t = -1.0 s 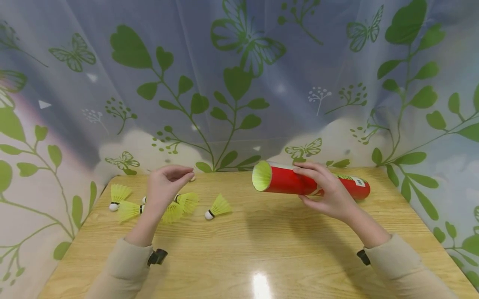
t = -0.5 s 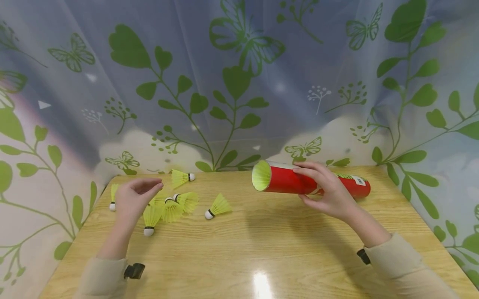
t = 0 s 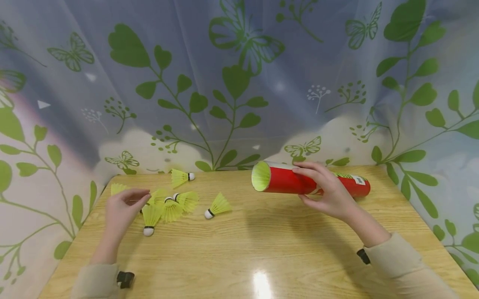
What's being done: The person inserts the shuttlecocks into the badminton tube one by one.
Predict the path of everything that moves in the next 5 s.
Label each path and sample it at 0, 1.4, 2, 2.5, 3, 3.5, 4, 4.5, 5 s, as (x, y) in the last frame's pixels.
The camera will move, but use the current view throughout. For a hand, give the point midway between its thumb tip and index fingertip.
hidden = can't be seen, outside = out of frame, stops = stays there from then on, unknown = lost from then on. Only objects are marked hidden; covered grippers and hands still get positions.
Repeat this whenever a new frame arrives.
yellow shuttlecock: (151, 218) (151, 218) (150, 223) (149, 211) (162, 198) (183, 185) (205, 171) (231, 165) (253, 169)
left hand: (155, 191) (153, 207) (150, 209) (148, 203) (157, 190) (177, 180) (197, 165) (221, 159) (244, 162)

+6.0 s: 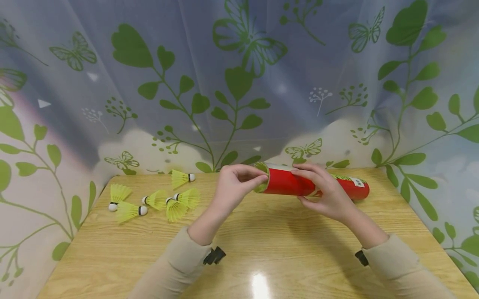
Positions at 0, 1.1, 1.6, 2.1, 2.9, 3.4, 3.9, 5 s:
left hand: (265, 175) (260, 177) (225, 177) (193, 182) (176, 195) (172, 200) (174, 204) (167, 193)

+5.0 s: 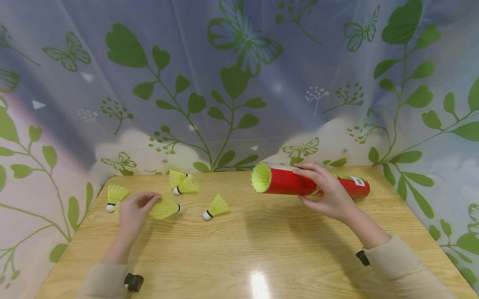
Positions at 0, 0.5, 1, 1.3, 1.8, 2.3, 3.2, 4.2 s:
yellow shuttlecock: (166, 208) (182, 202) (203, 190) (214, 182) (238, 173) (252, 177) (255, 182) (251, 181)
left hand: (164, 193) (179, 187) (196, 177) (206, 170) (226, 160) (245, 163) (251, 169) (251, 169)

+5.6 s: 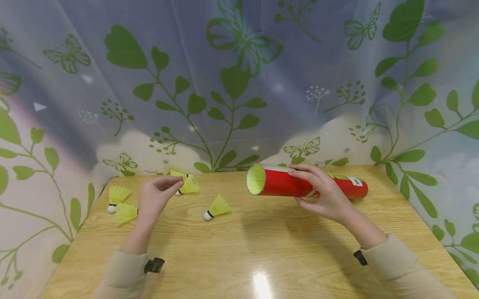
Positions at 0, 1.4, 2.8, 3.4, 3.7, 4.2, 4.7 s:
yellow shuttlecock: (126, 213) (126, 213) (129, 213) (120, 202) (128, 196) (149, 180) (176, 168)
left hand: (186, 178) (127, 200) (126, 214) (118, 204) (125, 196) (145, 182) (171, 171)

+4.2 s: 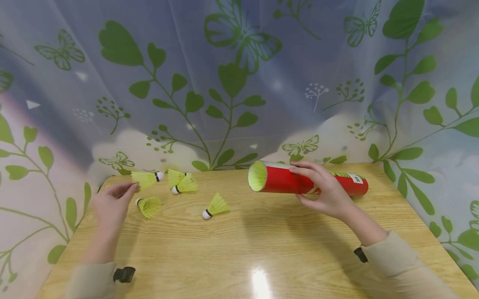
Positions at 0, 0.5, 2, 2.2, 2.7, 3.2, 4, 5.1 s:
yellow shuttlecock: (147, 179) (175, 168) (244, 171) (250, 174) (254, 176) (254, 177) stops
left hand: (143, 181) (169, 170) (232, 174) (240, 176) (252, 178) (255, 179) (261, 182) (230, 179)

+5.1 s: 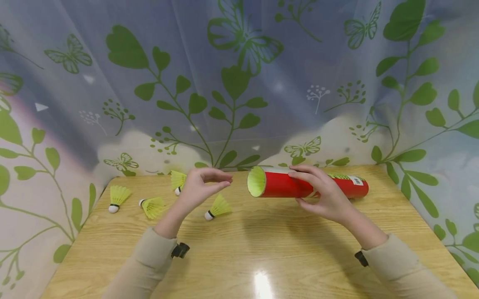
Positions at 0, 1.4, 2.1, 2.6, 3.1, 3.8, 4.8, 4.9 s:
yellow shuttlecock: (219, 208) (219, 208) (213, 210) (210, 191) (215, 175) (227, 164) (254, 173) (255, 174)
left hand: (232, 180) (224, 194) (217, 197) (209, 180) (208, 166) (216, 157) (247, 173) (249, 175)

